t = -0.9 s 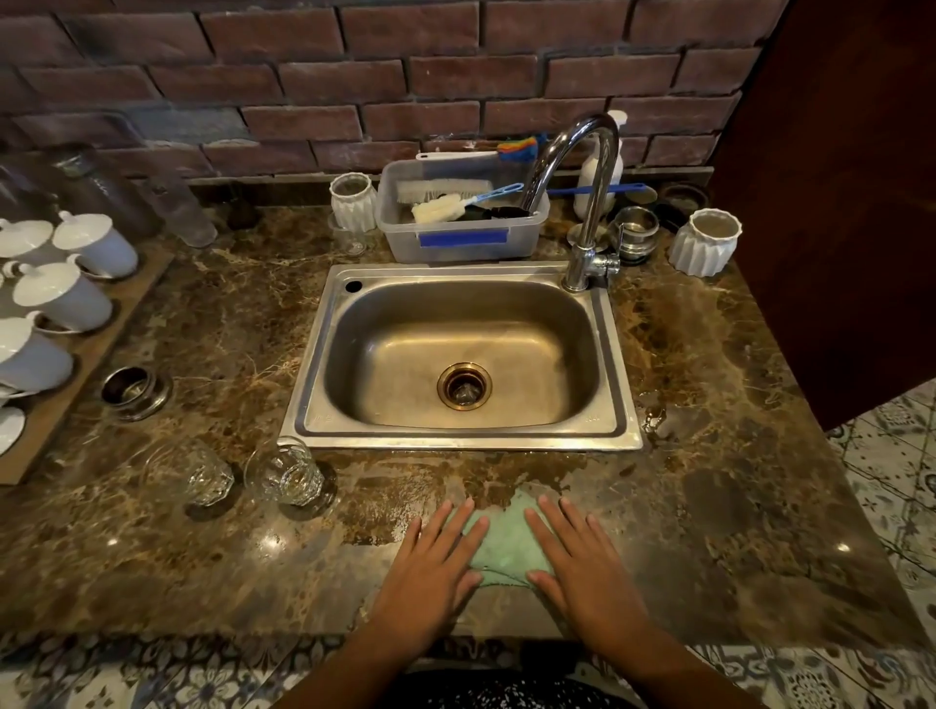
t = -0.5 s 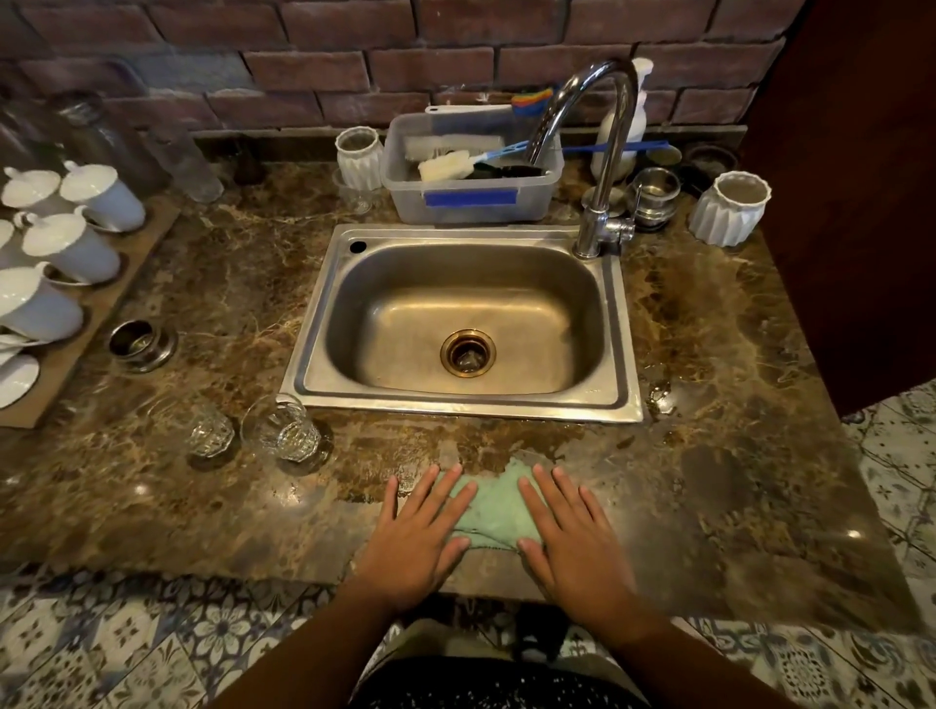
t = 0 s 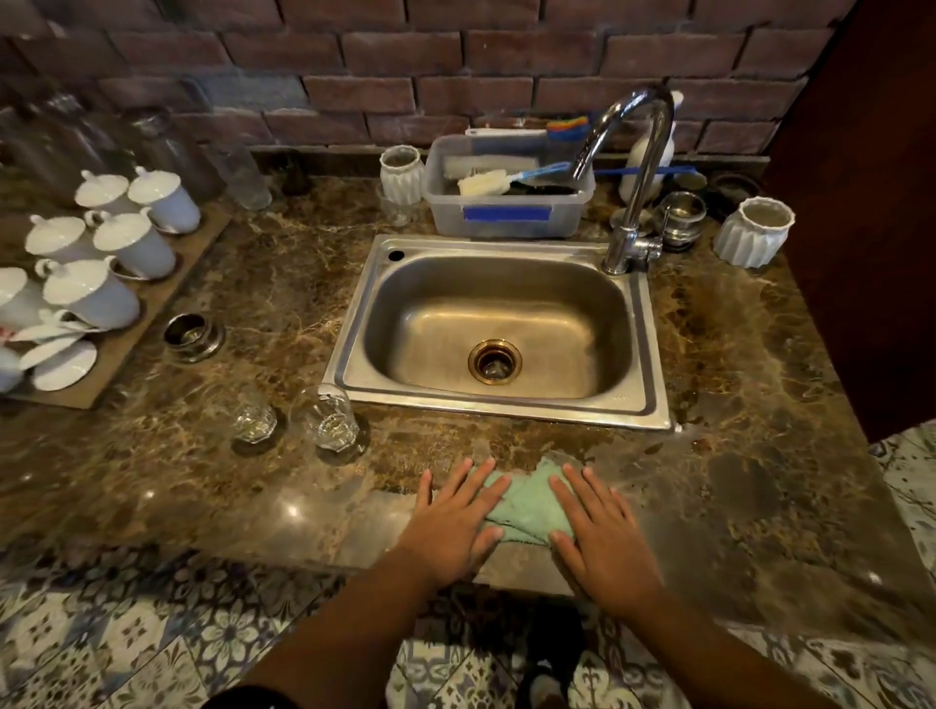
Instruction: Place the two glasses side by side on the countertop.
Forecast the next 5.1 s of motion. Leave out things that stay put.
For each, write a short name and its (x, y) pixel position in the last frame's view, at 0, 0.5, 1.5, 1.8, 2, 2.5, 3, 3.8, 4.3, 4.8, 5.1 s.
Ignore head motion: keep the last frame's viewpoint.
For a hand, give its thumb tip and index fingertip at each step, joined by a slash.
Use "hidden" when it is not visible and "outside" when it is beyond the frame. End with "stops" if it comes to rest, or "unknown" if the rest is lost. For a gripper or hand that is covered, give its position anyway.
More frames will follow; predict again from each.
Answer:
clear drinking glass: (244, 417) (244, 417) (259, 416) (263, 416) (266, 416) (254, 417) (232, 347) outside outside outside outside
clear drinking glass: (329, 421) (329, 421) (329, 421) (318, 408) (324, 417) (328, 418) (328, 361) (43, 450) outside outside outside
left hand: (501, 523)/(505, 473) (301, 585)/(322, 546) (243, 417)/(251, 365) (242, 429)/(266, 362) (247, 430)/(272, 374) (236, 430)/(259, 382) (221, 370)/(239, 319) outside outside outside outside
right hand: (553, 531)/(555, 482) (425, 545)/(443, 528) (295, 421)/(317, 355) (266, 420)/(298, 350) (274, 429)/(301, 367) (278, 433)/(302, 381) (281, 380)/(292, 320) (6, 510)/outside outside outside outside

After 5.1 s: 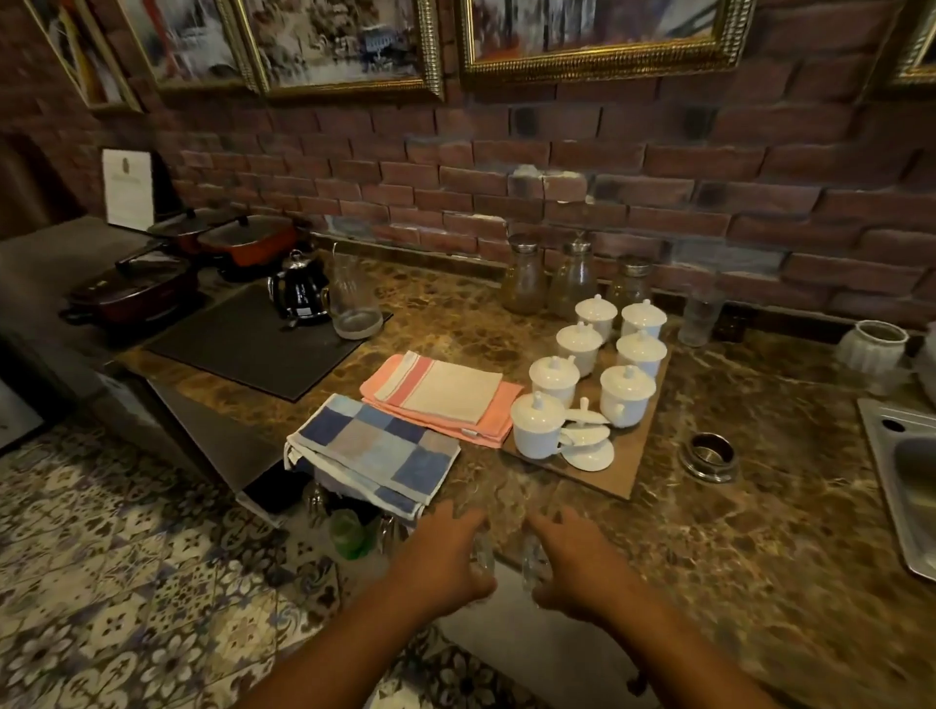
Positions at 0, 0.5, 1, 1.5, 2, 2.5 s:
clear drinking glass: (480, 553) (490, 493) (487, 466) (506, 478) (519, 479) (525, 484)
clear drinking glass: (534, 558) (558, 518) (541, 504) (553, 505) (573, 501) (571, 507)
left hand: (498, 582)/(490, 521) (505, 507)/(508, 463) (494, 481)/(508, 441) (507, 495)/(525, 457) (523, 498)/(537, 456) (523, 499)/(542, 460)
right hand: (530, 584)/(520, 515) (540, 530)/(548, 481) (523, 512)/(543, 467) (540, 512)/(558, 465) (561, 506)/(573, 463) (568, 519)/(569, 469)

